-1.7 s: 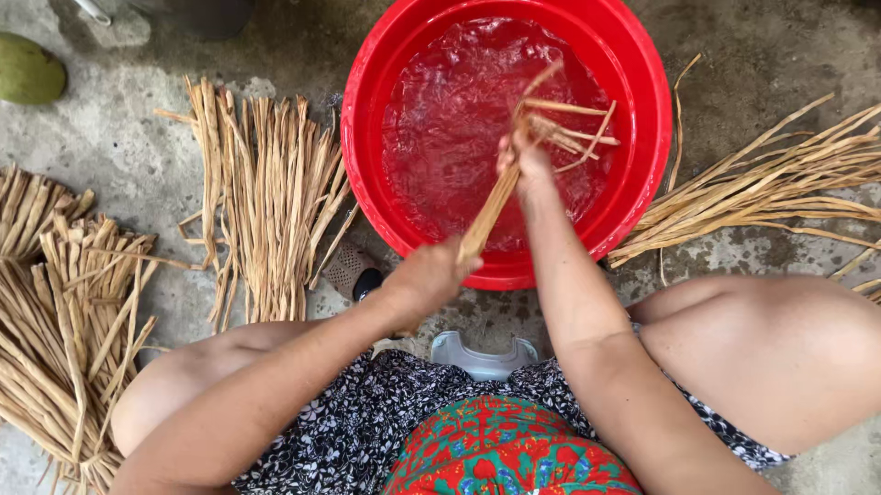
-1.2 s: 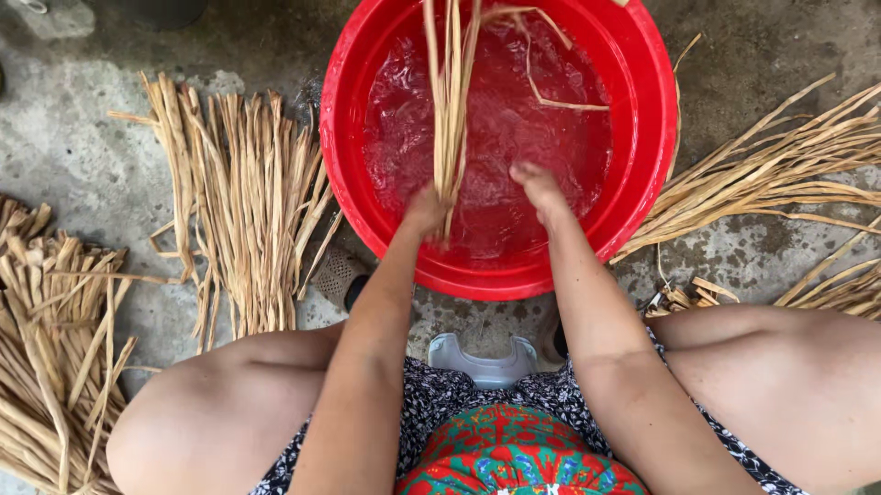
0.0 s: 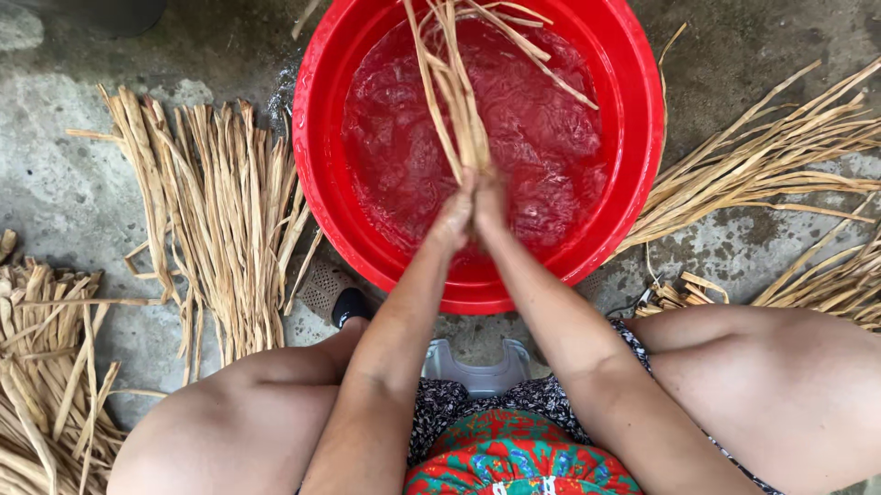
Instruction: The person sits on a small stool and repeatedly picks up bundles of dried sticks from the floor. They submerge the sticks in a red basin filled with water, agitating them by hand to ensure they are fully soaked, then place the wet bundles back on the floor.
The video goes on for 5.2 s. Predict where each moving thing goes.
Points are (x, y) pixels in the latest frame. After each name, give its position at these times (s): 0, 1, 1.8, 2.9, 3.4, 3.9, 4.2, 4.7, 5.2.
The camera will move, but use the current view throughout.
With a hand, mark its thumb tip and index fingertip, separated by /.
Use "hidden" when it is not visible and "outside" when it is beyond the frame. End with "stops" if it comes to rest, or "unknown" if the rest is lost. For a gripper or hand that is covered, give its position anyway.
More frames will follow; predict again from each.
bundle of dried tan stalks: (465, 124) (481, 140) (471, 153) (482, 199) (479, 206) (498, 114) (484, 108) (470, 128) (459, 125)
left hand: (461, 161)/(482, 181) (512, 253)/(498, 261) (454, 153)/(483, 163) (450, 156)/(459, 170) (486, 166)/(490, 178) outside (443, 161)/(408, 138) (478, 212)/(472, 213) (481, 206)/(486, 194)
right hand: (468, 163)/(459, 171) (487, 165)/(485, 164) (468, 145)/(484, 127) (476, 165)/(482, 148) (486, 149)/(498, 137) (577, 78)/(566, 67) (484, 150)/(499, 148) (469, 204)/(473, 189) (459, 185)/(454, 188)

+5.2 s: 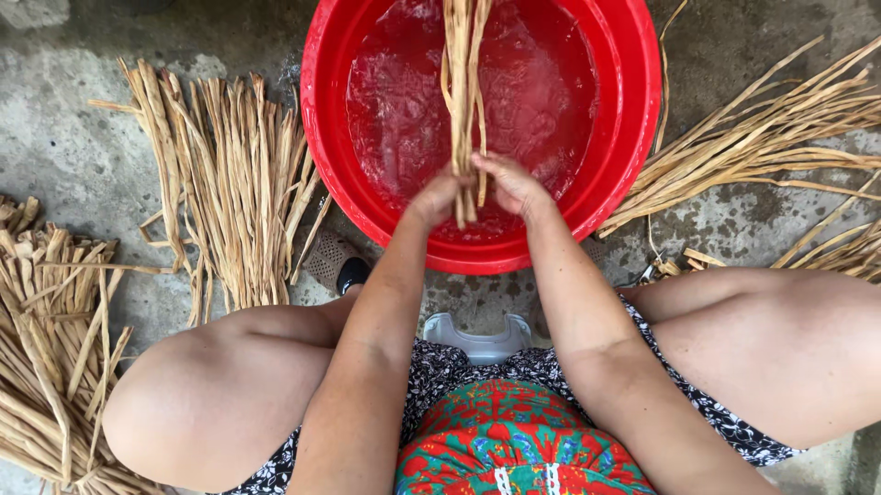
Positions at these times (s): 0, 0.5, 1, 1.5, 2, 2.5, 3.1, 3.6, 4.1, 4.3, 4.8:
bundle of dried tan stalks: (464, 96) (504, 64) (487, 78) (415, 111) (537, 113) (512, 27) (471, 112) (735, 56) (766, 140) (774, 162) (733, 148)
left hand: (485, 179)/(491, 168) (434, 163)/(431, 159) (451, 166)/(446, 165) (447, 111)/(449, 115) (347, 57)/(364, 66) (436, 145)/(438, 147) (496, 147)/(494, 147) (388, 56)/(392, 57) (395, 98)/(396, 94) (391, 111)/(394, 106) (327, 76)/(333, 74)
right hand: (463, 156)/(459, 161) (489, 161)/(486, 169) (487, 170)/(489, 175) (454, 195)/(461, 185) (727, 183)/(724, 187) (477, 153)/(479, 145) (495, 217)/(495, 214) outside outside (671, 179)/(675, 186) (637, 177)/(640, 187)

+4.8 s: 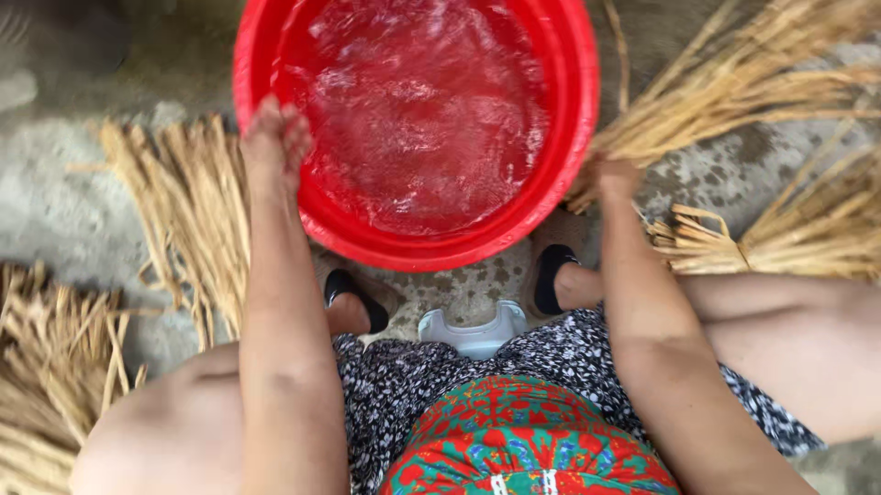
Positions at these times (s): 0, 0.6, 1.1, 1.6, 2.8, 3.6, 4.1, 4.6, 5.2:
bundle of dried tan stalks: hidden (208, 195) (243, 210) (221, 202) (133, 98) (447, 75) (422, 72) (432, 62) (421, 65)
left hand: (272, 100)/(280, 96) (230, 226)/(218, 232) (282, 246)/(246, 246) (256, 232)/(231, 233) (203, 109)/(205, 96) (399, 148)/(381, 145) (431, 150)/(432, 161) (436, 125)/(471, 132) (449, 137)/(461, 141)
right hand: (609, 139)/(615, 148) (583, 67)/(631, 32) (581, 76)/(641, 35) (571, 67)/(635, 31) (418, 93)/outside (449, 159)/(458, 148) (458, 144)/(462, 145) (441, 123)/(439, 139) (435, 147)/(440, 140)

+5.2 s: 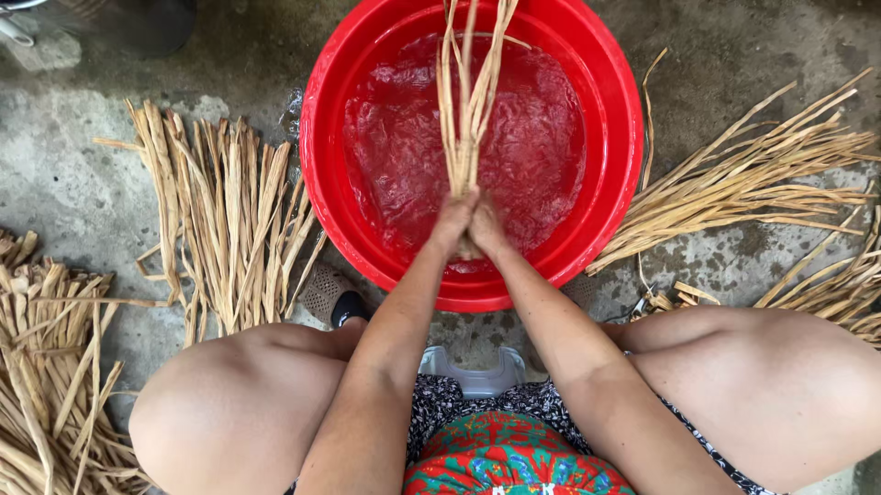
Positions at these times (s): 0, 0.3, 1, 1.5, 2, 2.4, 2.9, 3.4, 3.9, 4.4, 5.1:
bundle of dried tan stalks: (465, 117) (449, 117) (412, 135) (436, 144) (499, 174) (462, 183) (451, 189) (472, 198) (425, 212) (436, 235) (485, 143)
left hand: (479, 187)/(488, 191) (451, 194)/(435, 197) (423, 165)/(465, 157) (429, 157)/(469, 165) (493, 237)/(481, 231) (452, 166)/(486, 170) (437, 161)/(469, 164) (485, 197)/(486, 200) (415, 160)/(421, 153) (411, 172)/(441, 173) (433, 67)/(403, 65)
right hand: (463, 194)/(467, 186) (515, 160)/(525, 163) (427, 177)/(416, 166) (444, 173)/(440, 156) (494, 150)/(493, 156) (449, 177)/(449, 173) (451, 173)/(446, 161) (516, 162)/(520, 168) (428, 178)/(425, 182) (432, 187)/(427, 174) (563, 110)/(551, 122)

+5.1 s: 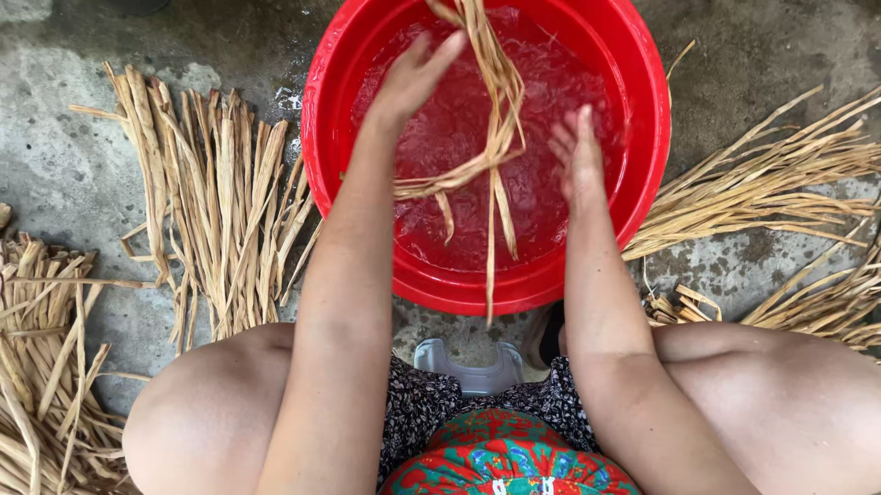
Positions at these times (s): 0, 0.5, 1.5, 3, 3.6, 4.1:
bundle of dried tan stalks: (500, 131) (461, 127) (485, 145) (486, 137) (463, 120) (459, 117)
left hand: (454, 49)/(417, 40) (440, 149)/(468, 157) (481, 208)/(460, 194) (477, 221)/(476, 229) (445, 180)/(461, 172) (434, 163)/(462, 174)
right hand: (588, 103)/(570, 113) (443, 159)/(440, 151) (473, 190)/(470, 193) (481, 204)/(483, 208) (437, 197)/(433, 184) (439, 181)/(433, 177)

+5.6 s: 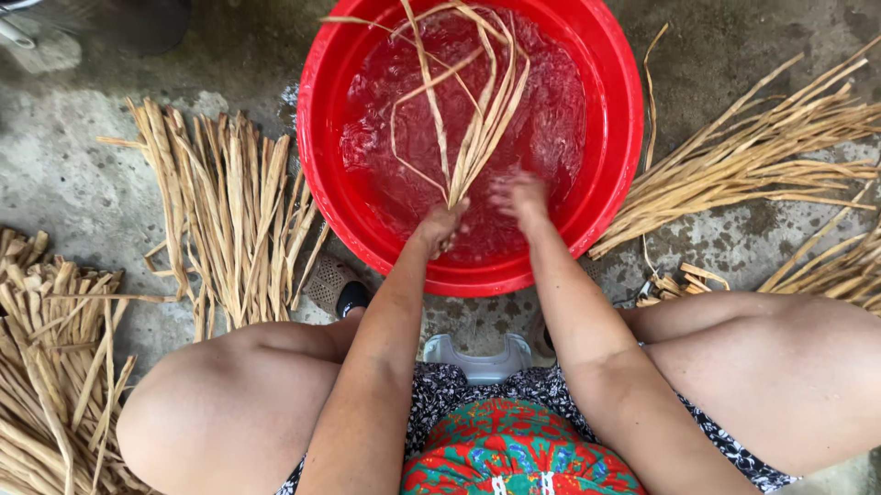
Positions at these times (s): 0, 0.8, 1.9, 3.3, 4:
bundle of dried tan stalks: (475, 124) (430, 188) (400, 183) (501, 114) (504, 113)
left hand: (471, 196)/(468, 213) (341, 248)/(320, 246) (266, 250)/(270, 239) (428, 191)/(414, 182) (494, 212)/(492, 215)
right hand: (511, 174)/(509, 160) (578, 120)/(540, 119) (576, 126)/(555, 132) (432, 179)/(452, 158) (483, 187)/(480, 201)

